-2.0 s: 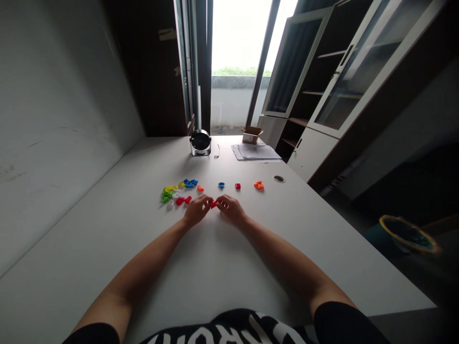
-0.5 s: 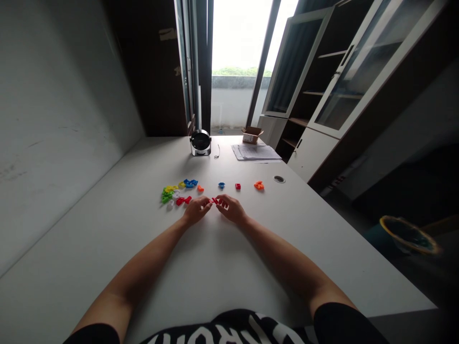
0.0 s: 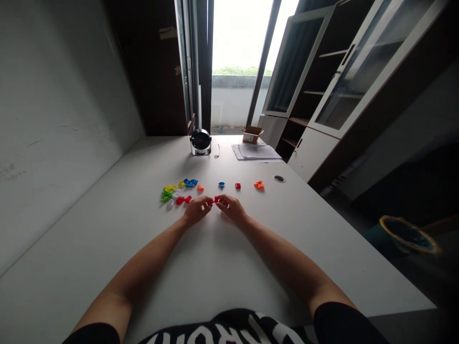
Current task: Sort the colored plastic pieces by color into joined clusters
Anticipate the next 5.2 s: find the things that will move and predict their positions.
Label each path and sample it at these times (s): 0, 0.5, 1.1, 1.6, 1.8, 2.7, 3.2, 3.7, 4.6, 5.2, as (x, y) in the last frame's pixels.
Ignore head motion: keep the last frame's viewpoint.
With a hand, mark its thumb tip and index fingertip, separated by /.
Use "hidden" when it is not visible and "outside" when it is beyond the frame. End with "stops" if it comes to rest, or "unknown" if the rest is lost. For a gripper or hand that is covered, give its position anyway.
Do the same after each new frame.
red plastic piece: (214, 200) (214, 201) (214, 201) (215, 203) (216, 205) (214, 202) (214, 202) (215, 204) (243, 183) (243, 187)
right hand: (217, 204)/(216, 200) (216, 204)/(216, 202) (216, 205)/(217, 205) (215, 206)/(216, 207) (214, 207)/(217, 207) (218, 208)/(214, 200) (216, 207)/(215, 200) (216, 207)/(215, 204) (244, 187)/(243, 185) (245, 190)/(244, 187)

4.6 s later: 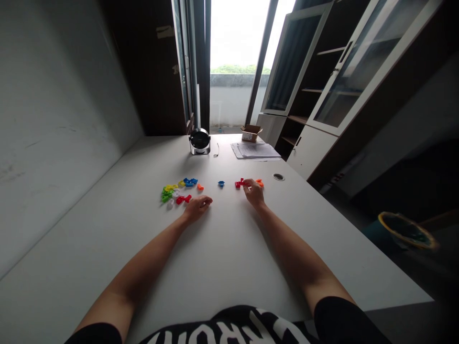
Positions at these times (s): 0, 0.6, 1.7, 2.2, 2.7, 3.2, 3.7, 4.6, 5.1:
red plastic piece: (188, 198) (188, 198) (188, 198) (188, 198) (188, 198) (198, 201) (208, 203) (211, 202) (213, 202)
left hand: (209, 204)/(212, 203) (210, 205)/(213, 204) (210, 205)/(213, 206) (210, 205)/(213, 206) (210, 204)/(212, 206) (201, 198)/(203, 200) (203, 206)/(212, 207) (208, 205)/(211, 204) (213, 204)/(214, 203)
right hand: (244, 185)/(243, 184) (245, 188)/(244, 186) (243, 187)/(243, 188) (242, 186)/(243, 189) (241, 188)/(241, 189) (241, 190)/(240, 190) (240, 191)/(239, 191) (220, 202)/(218, 203) (216, 203)/(217, 205)

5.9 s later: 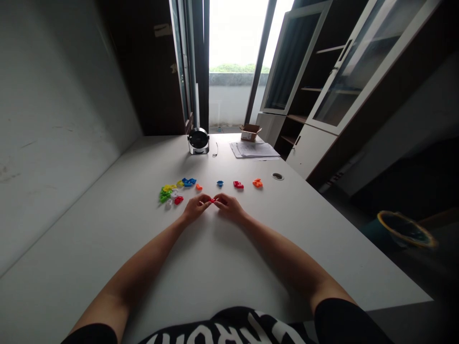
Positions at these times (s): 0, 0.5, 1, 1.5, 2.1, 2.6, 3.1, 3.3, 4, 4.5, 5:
red plastic piece: (213, 200) (213, 200) (214, 200) (213, 201) (214, 202) (223, 203) (221, 198) (221, 199) (219, 201) (218, 203) (238, 181)
right hand: (215, 203)/(214, 201) (216, 204)/(215, 200) (217, 204)/(216, 199) (215, 204)/(214, 200) (216, 204)/(215, 202) (226, 200)/(222, 200) (224, 198)/(226, 199) (223, 199)/(225, 200) (222, 202)/(219, 197) (222, 201)/(220, 202) (240, 180)/(239, 180)

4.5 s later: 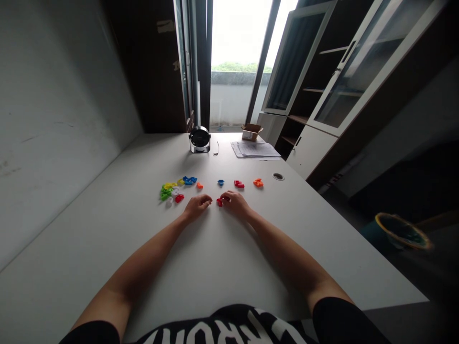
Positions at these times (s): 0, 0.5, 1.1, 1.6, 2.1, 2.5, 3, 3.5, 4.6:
red plastic piece: (219, 202) (240, 180) (242, 180) (241, 182) (240, 181) (240, 181) (240, 181) hidden (241, 181)
left hand: (209, 203)/(213, 203) (210, 203)/(213, 203) (211, 204)/(213, 204) (211, 204)/(214, 204) (210, 204)/(214, 204) (210, 204)/(214, 204) (210, 204)/(213, 204) (199, 197)/(200, 197) (202, 200)/(204, 198)
right hand: (223, 200)/(221, 200) (242, 179)/(241, 179) (245, 178)/(244, 178) (243, 180)/(242, 180) (241, 185)/(237, 179) (240, 187)/(235, 181) (240, 187)/(237, 184) (228, 188)/(225, 186) (216, 200)/(213, 199)

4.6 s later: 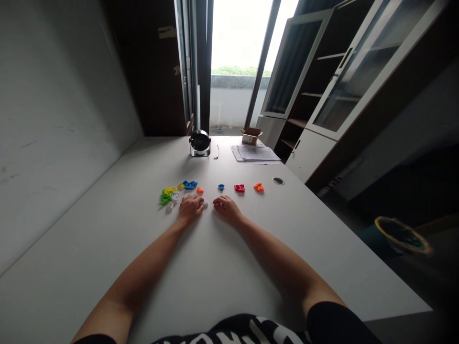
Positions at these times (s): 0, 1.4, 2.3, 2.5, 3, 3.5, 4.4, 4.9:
white plastic piece: (205, 204) (223, 203) hidden hidden hidden hidden hidden hidden
white plastic piece: (176, 197) (177, 201) hidden hidden (201, 200) (209, 207) (211, 203) (211, 203)

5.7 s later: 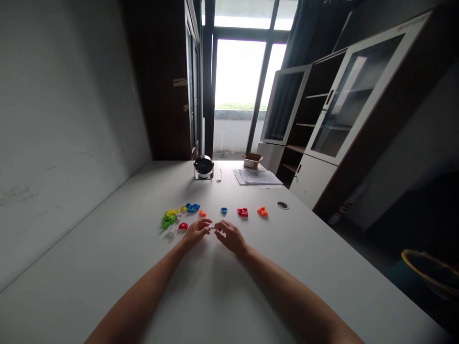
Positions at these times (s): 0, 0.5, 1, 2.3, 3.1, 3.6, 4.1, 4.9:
white plastic piece: (212, 227) (216, 222) (226, 221) stops
left hand: (211, 228)/(213, 223) (209, 228)/(211, 223) (210, 232)/(214, 230) (212, 233)/(215, 233) (212, 233)/(215, 233) (211, 234)/(215, 234) (206, 229)/(209, 229) (198, 217)/(199, 207)
right hand: (217, 231)/(215, 230) (223, 226)/(219, 224) (230, 222)/(229, 222) (224, 225)/(222, 216) (225, 225)/(220, 220) (225, 224)/(222, 216) (225, 224)/(221, 220) (224, 225)/(222, 220)

